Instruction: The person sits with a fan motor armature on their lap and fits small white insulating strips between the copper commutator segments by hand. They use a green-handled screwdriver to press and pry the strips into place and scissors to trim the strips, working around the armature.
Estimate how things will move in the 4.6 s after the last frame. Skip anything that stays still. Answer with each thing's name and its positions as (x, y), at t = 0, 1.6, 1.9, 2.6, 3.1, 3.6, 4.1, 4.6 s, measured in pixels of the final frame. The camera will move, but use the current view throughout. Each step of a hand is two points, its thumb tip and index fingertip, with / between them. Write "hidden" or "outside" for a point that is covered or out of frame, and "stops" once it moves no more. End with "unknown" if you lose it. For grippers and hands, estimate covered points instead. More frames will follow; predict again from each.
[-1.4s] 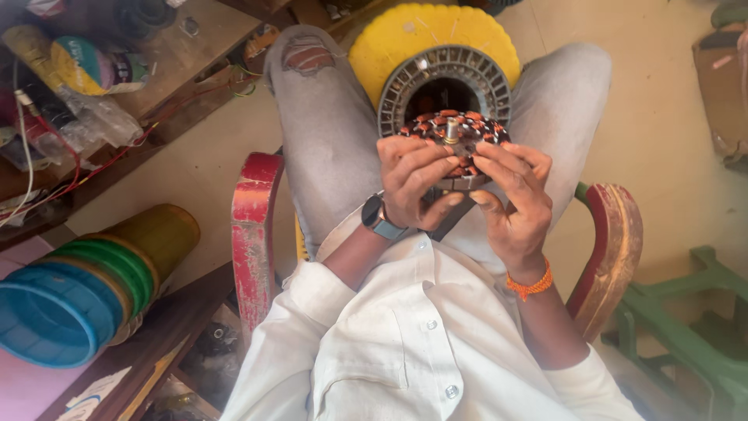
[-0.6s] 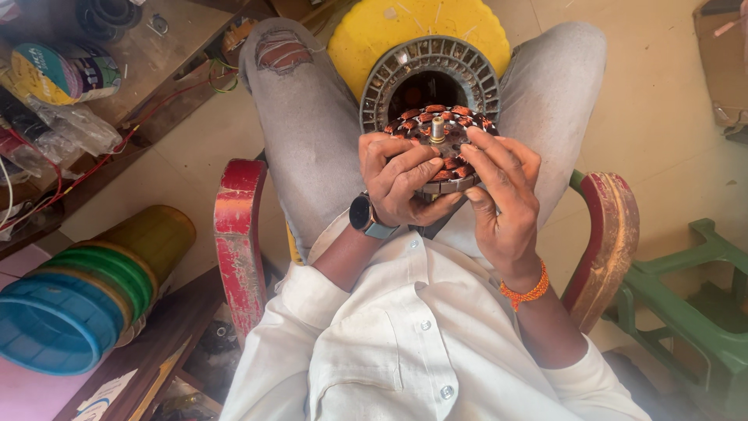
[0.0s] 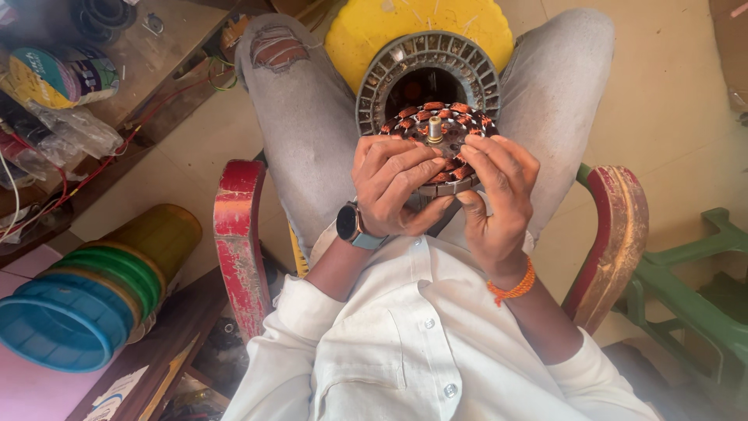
copper-wound fan motor armature: (437, 143) (392, 115) (433, 117) (447, 140) stops
green-handled screwdriver: hidden outside outside (562, 174) (568, 192) (558, 198) (561, 181) (557, 174)
left hand: (456, 190)/(442, 159) (377, 134)/(375, 120) (388, 150)/(390, 136) (436, 206)/(462, 138) (459, 196)/(484, 133) (460, 198)/(483, 152) (461, 202)/(478, 152) (462, 202)/(477, 155)
right hand: (456, 191)/(465, 146) outside outside (540, 189)/(562, 140) (537, 195)/(556, 169) (500, 191)/(517, 169) (502, 168)/(516, 165) (495, 169)/(506, 159)

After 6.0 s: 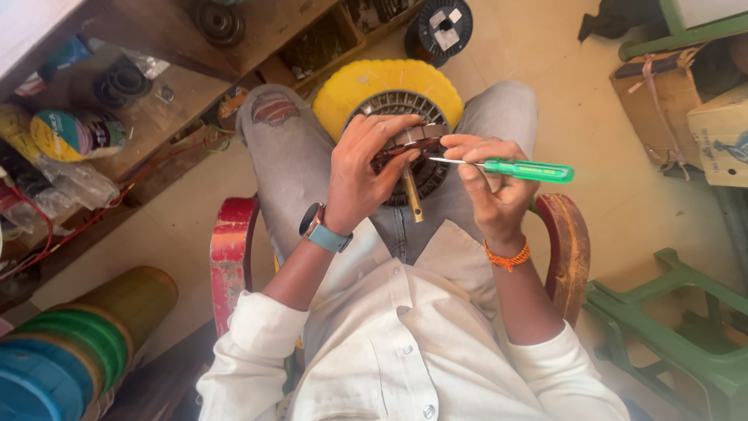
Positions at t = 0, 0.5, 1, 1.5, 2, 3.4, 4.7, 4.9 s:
green-handled screwdriver: (503, 167) (496, 127) (497, 139) (504, 150) (510, 130) (486, 144) (478, 139) (471, 145)
left hand: (413, 155)/(413, 117) (425, 160)/(416, 114) (426, 150)/(420, 116) (427, 159)/(426, 122) (409, 165)/(396, 112) (412, 157)/(415, 118) stops
right hand: (463, 164)/(473, 155) (453, 138)/(457, 125) (451, 140)/(462, 132) (454, 148)/(468, 139) (469, 140)/(479, 127) (438, 141)/(444, 131) (426, 145)/(423, 133) (426, 145)/(426, 133)

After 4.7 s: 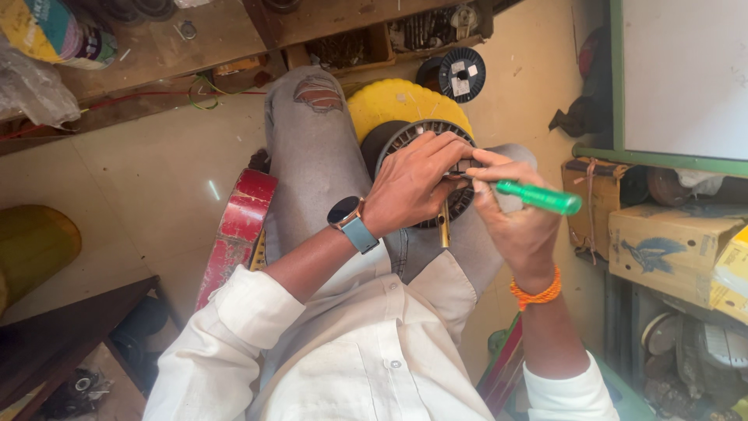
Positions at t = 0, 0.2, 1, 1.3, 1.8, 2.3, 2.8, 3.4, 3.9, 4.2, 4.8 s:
copper-wound fan motor armature: (450, 168) (450, 165) (447, 175) (443, 185) (449, 193) stops
green-handled screwdriver: (520, 191) (512, 194) (592, 83) outside outside outside outside stops
small white insulating strip: hidden hidden hidden hidden hidden hidden outside outside outside (521, 97) (435, 147)
left hand: (458, 186)/(468, 158) (455, 183)/(467, 154) (456, 196)/(497, 154) (436, 202)/(481, 195) (430, 219)/(475, 205) (440, 217)/(474, 199) (443, 221)/(472, 198) (440, 225)/(471, 197) (437, 152)/(443, 141) (440, 164)/(447, 151) (433, 168)/(439, 140)
right hand: (474, 182)/(477, 170) (474, 182)/(479, 170) (544, 93)/(548, 77) outside outside outside outside outside outside (534, 95)/(533, 92) (441, 150)/(446, 150)

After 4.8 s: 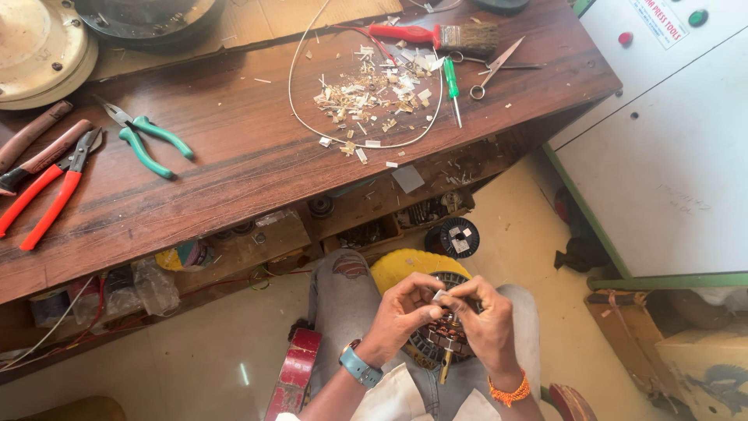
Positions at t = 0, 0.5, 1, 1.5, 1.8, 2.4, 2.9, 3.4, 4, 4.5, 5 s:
steel scissors: (494, 69) (494, 69) (504, 71) (522, 98) (549, 183) (471, 406) (469, 400) (466, 399) (542, 342) (537, 347) (558, 366)
small white insulating strip: (439, 297) (430, 298) (434, 282) (439, 306) (436, 304) (460, 353) (458, 352) (453, 352) (458, 343) stops
left hand: (440, 313)/(441, 291) (437, 304)/(430, 293) (431, 298)/(433, 291) (434, 304)/(433, 300) (428, 308)/(428, 282) (454, 344)/(455, 345) (453, 342)/(453, 345) (448, 341)/(448, 344) (456, 341)/(458, 321) (453, 335)/(459, 330) (481, 376)/(481, 316)
right hand: (445, 299)/(450, 298) (490, 97)/(490, 92) (478, 81)/(468, 69) (530, 111)/(543, 76) (546, 186)/(543, 175) outside outside outside (489, 389)/(487, 351) (501, 403)/(485, 364) (484, 391)/(489, 371)

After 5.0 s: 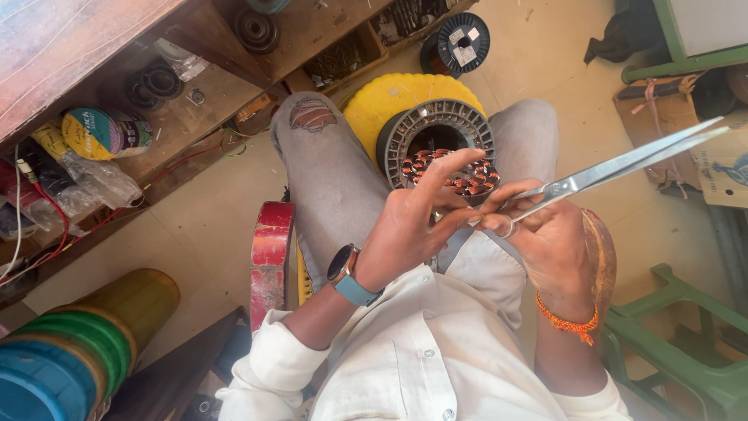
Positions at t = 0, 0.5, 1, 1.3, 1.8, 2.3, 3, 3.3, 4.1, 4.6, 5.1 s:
steel scissors: (579, 184) (566, 203) (529, 192) (467, 237) (474, 232) (474, 230) (473, 231) (549, 185) (595, 177) (469, 228) (463, 230)
small white insulating strip: (456, 180) (457, 183) (459, 188) (452, 188) (458, 196) (458, 195) (454, 194) (453, 181) (485, 206) (451, 195) (451, 199)
left hand: (479, 215)/(479, 145) (473, 213)/(475, 211) (448, 181)/(454, 171) (444, 178)/(449, 171) (450, 188)/(454, 175) (451, 187)/(455, 174) (445, 185)/(447, 177) (440, 172)/(446, 164) (470, 219)/(485, 189) (444, 183)/(448, 178) (444, 187)/(448, 187)
right hand: (485, 224)/(492, 200) (470, 218)/(492, 201) (485, 245)/(476, 213) (469, 314)/(445, 265) (481, 307)/(450, 263) (492, 292)/(452, 262) (480, 306)/(463, 274) (508, 259)/(493, 230) (495, 210)/(511, 191) (464, 312)/(441, 259) (464, 296)/(441, 260)

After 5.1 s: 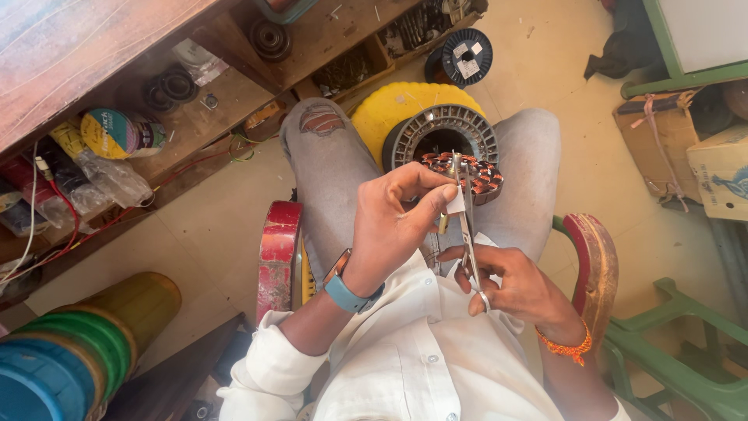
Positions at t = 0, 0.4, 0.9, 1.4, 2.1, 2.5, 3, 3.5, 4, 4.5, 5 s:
steel scissors: (467, 234) (468, 233) (495, 248) (603, 169) (534, 195) (484, 235) (484, 234) (483, 233) (484, 230) (583, 148) (595, 148)
small white insulating strip: (456, 200) (456, 202) (454, 201) (461, 183) (476, 203) (463, 192) (461, 193) (460, 193) (458, 191) (433, 140) (460, 177)
left hand: (449, 187)/(453, 188) (451, 188)/(452, 192) (451, 186)/(454, 184) (458, 190)/(457, 142) (464, 202)/(470, 196) (451, 185)/(454, 174) (451, 188)/(454, 175) (451, 188)/(455, 176) (451, 187)/(454, 177) (428, 150)/(431, 127) (438, 184)/(453, 179)
right hand: (468, 299)/(445, 264) (466, 312)/(450, 272) (485, 282)/(470, 264) (530, 232)/(517, 188) (502, 242)/(492, 206) (489, 319)/(463, 271) (488, 311)/(470, 273) (486, 317)/(465, 271) (493, 309)/(475, 274) (546, 231)/(531, 199) (498, 211)/(499, 170)

